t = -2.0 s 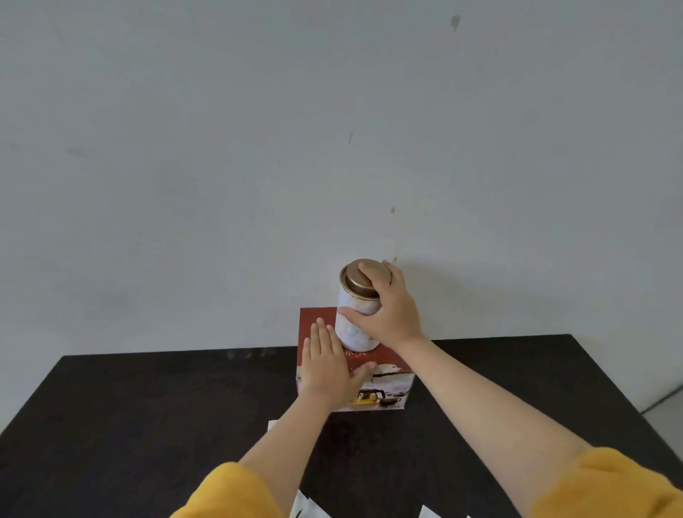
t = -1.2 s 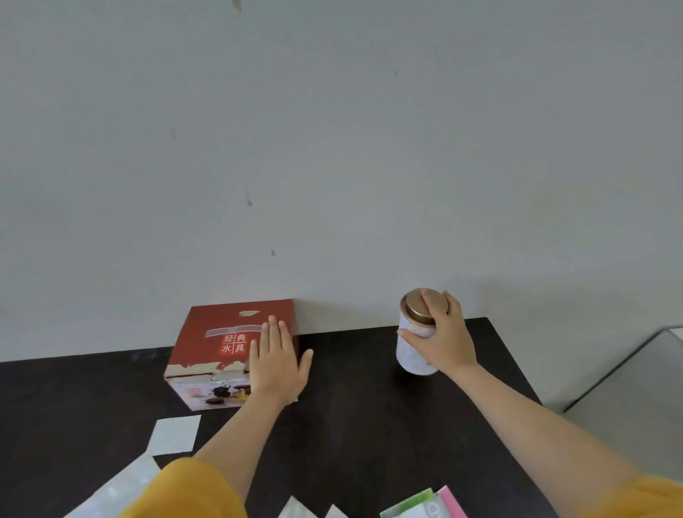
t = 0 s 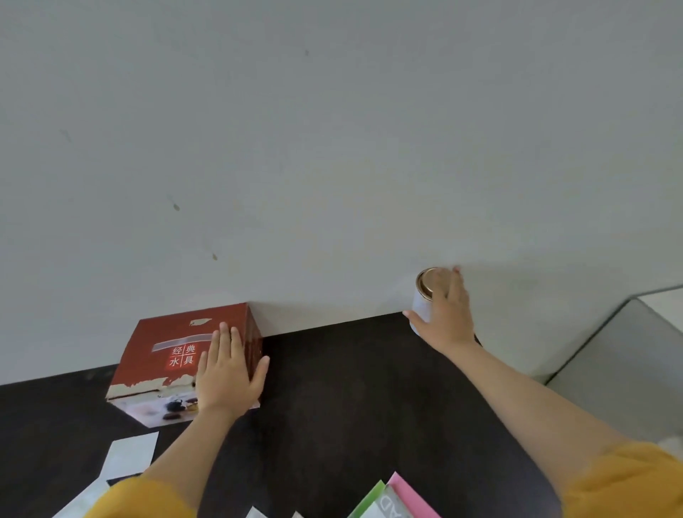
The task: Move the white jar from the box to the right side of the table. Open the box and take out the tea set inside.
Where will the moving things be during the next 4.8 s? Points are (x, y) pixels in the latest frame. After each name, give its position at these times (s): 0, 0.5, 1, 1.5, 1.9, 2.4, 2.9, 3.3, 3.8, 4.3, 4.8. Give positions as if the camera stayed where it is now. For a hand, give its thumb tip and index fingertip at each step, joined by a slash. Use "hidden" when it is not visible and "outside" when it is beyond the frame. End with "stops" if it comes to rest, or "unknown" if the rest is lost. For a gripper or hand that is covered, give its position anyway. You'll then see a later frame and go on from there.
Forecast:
red cardboard tea set box: (186, 364) (186, 364) (182, 367) (176, 369) (180, 368) (171, 390) (135, 441) (161, 415) (182, 406) (179, 407) (159, 415)
left hand: (266, 355)/(233, 327) (188, 361)/(191, 336) (159, 390)/(154, 350) (133, 399)/(150, 349) (165, 394)/(135, 350) (154, 432)/(112, 393) (102, 445)/(40, 392) (126, 378)/(102, 336) (139, 378)/(147, 351) stops
right hand: (407, 312)/(440, 274) (240, 363)/(256, 326) (187, 407)/(197, 379) (186, 425)/(192, 388) (201, 395)/(217, 354) (185, 411)/(212, 377) (158, 424)/(195, 383) (163, 371)/(209, 318) (175, 397)/(198, 364) (167, 454)/(122, 429) (89, 459)/(121, 419)

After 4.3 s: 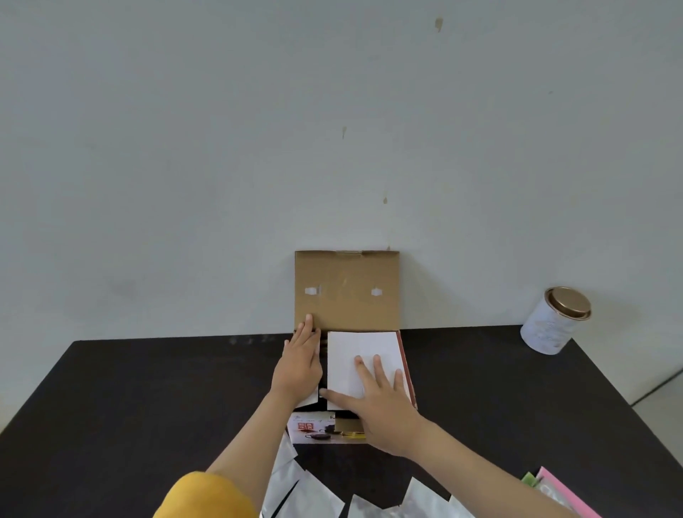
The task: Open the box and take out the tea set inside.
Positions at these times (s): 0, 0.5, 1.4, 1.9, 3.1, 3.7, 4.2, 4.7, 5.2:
stack of round wooden coasters: hidden hidden (379, 372) (378, 371) (470, 384) (483, 357) (475, 338) (483, 336) (483, 336)
glass cup with black handle: hidden hidden hidden hidden (379, 359) (379, 359) (379, 359) (380, 358) (367, 351)
left hand: (315, 346)/(317, 325) (316, 347)/(318, 326) (318, 346)/(319, 326) (318, 345)/(319, 325) (350, 360)/(312, 330) stops
right hand: (357, 414)/(324, 385) (341, 398)/(349, 372) (400, 389)/(434, 367) (366, 391)/(392, 343) (451, 399)/(473, 375) (468, 370)/(477, 348) (457, 353)/(472, 329) (389, 353)/(390, 329) (361, 362)/(379, 330)

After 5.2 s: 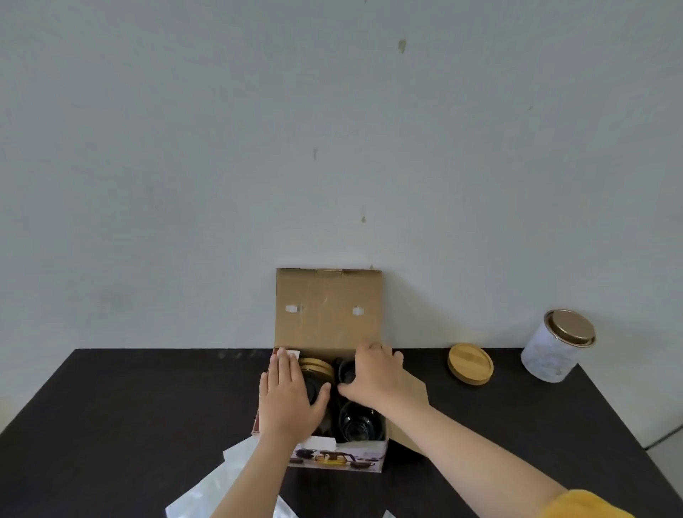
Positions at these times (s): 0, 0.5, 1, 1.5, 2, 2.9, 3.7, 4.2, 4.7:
glass cup with black handle: (349, 372) (449, 367) (519, 371) (500, 350) stops
glass cup with black handle: (360, 422) (360, 422) (360, 422) (360, 422) (360, 422) (352, 415) (503, 423) (523, 401) (516, 377)
right hand: (337, 384)/(360, 351) (436, 379)/(453, 356) (508, 379)/(527, 370) (496, 360)/(506, 339) (462, 363)/(468, 335) (336, 428)/(358, 412) (480, 431)/(507, 418) (505, 400)/(541, 397) (498, 375)/(534, 379)

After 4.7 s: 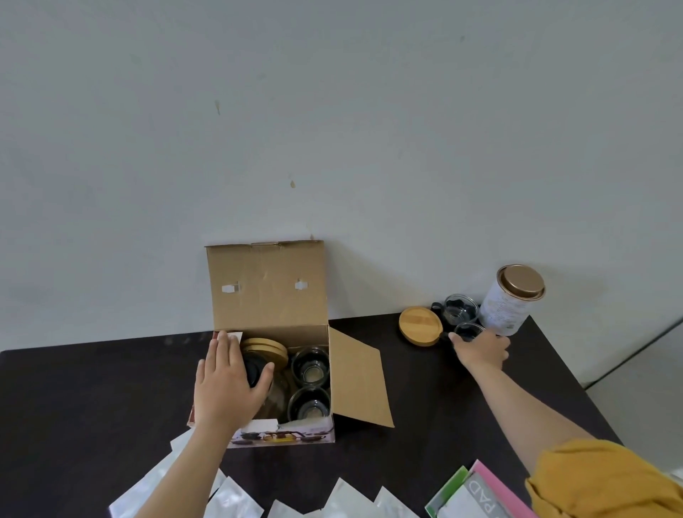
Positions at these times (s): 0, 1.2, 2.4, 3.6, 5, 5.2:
glass cup with black handle: (309, 406) (305, 400) (412, 374) (495, 378) stops
glass cup with black handle: (311, 366) (311, 366) (311, 366) (311, 366) (304, 354) (379, 376)
right hand: (451, 335)/(486, 336) (298, 406)/(303, 384) (396, 391)/(418, 359) (442, 366)/(478, 343) (297, 379)/(309, 334) (372, 404)/(377, 350)

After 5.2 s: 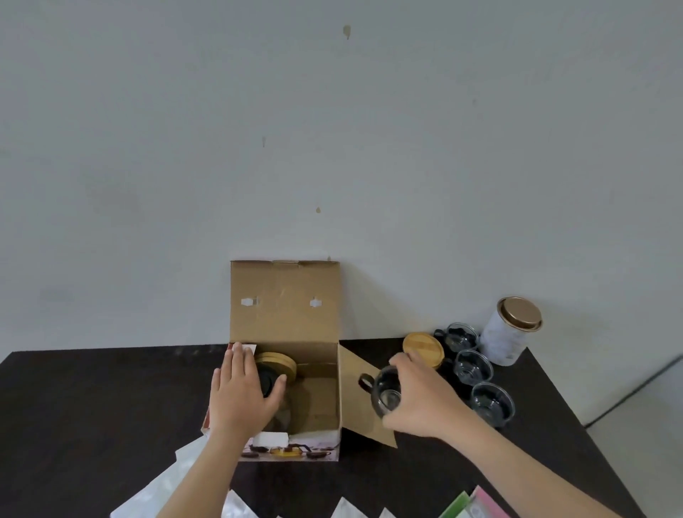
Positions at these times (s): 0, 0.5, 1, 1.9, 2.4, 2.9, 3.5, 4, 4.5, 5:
red cardboard tea set box: (279, 393) (340, 391) (361, 370) (313, 380) (266, 342) (265, 339) (265, 365) (241, 353) (232, 355) (164, 395)
stack of round wooden coasters: (276, 364) (276, 364) (276, 364) (276, 364) (271, 360) (273, 360) (371, 347) (381, 387) (378, 391) (379, 395)
glass cup with black handle: (390, 392) (532, 377) (521, 382) stops
left hand: (282, 374)/(247, 346) (283, 375)/(248, 349) (283, 375)/(247, 349) (282, 373)/(248, 346) (282, 374)/(247, 346) (282, 374)/(247, 348) (270, 372)/(234, 346) (244, 369)/(208, 348) (244, 369)/(209, 351) (244, 375)/(205, 344)
right hand: (383, 418)/(387, 368) (541, 398)/(530, 357) (527, 401)/(513, 361) (348, 359)/(348, 348) (270, 348)/(301, 366) (264, 344)/(293, 363) (369, 334)/(385, 349) (363, 403)/(396, 380) (362, 420)/(405, 376) (281, 368)/(294, 322)

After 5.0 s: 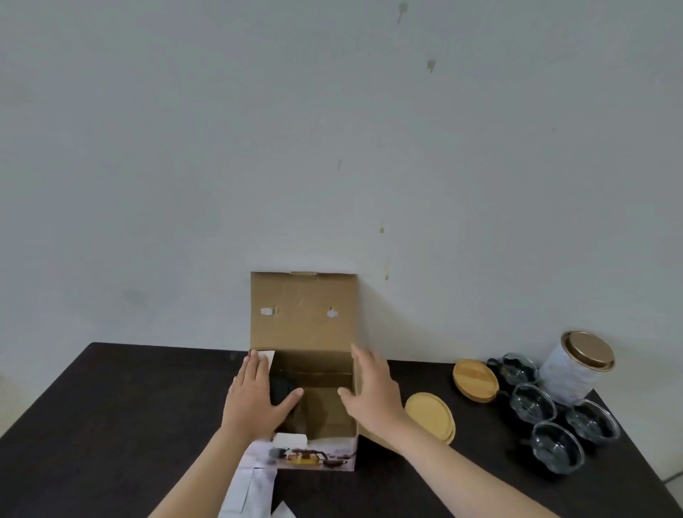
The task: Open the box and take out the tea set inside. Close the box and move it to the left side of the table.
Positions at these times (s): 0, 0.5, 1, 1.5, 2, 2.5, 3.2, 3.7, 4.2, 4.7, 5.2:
red cardboard tea set box: (297, 404) (164, 450) (75, 466) (53, 478) (53, 478) (53, 478) (53, 478) (71, 453) outside outside outside
glass teapot with black lid: (285, 397) (269, 400) (268, 398) (314, 380) (394, 378) (359, 378) (362, 384) (349, 388) stops
left hand: (302, 386)/(264, 352) (238, 374)/(247, 346) (242, 443)/(226, 375) (240, 419)/(241, 371) (238, 421)/(232, 366) (203, 406)/(186, 363) (200, 403)/(182, 368) (191, 418)/(163, 411) (202, 427)/(150, 395) (199, 434)/(148, 394) (200, 448)/(147, 395)
right hand: (338, 383)/(351, 338) (258, 416)/(285, 367) (243, 419)/(287, 366) (315, 393)/(338, 351) (387, 383)/(427, 341) (354, 382)/(376, 356) (357, 384)/(381, 348) (293, 432)/(297, 436) (245, 433)/(272, 411) (246, 349)/(265, 337) (238, 308)/(282, 286)

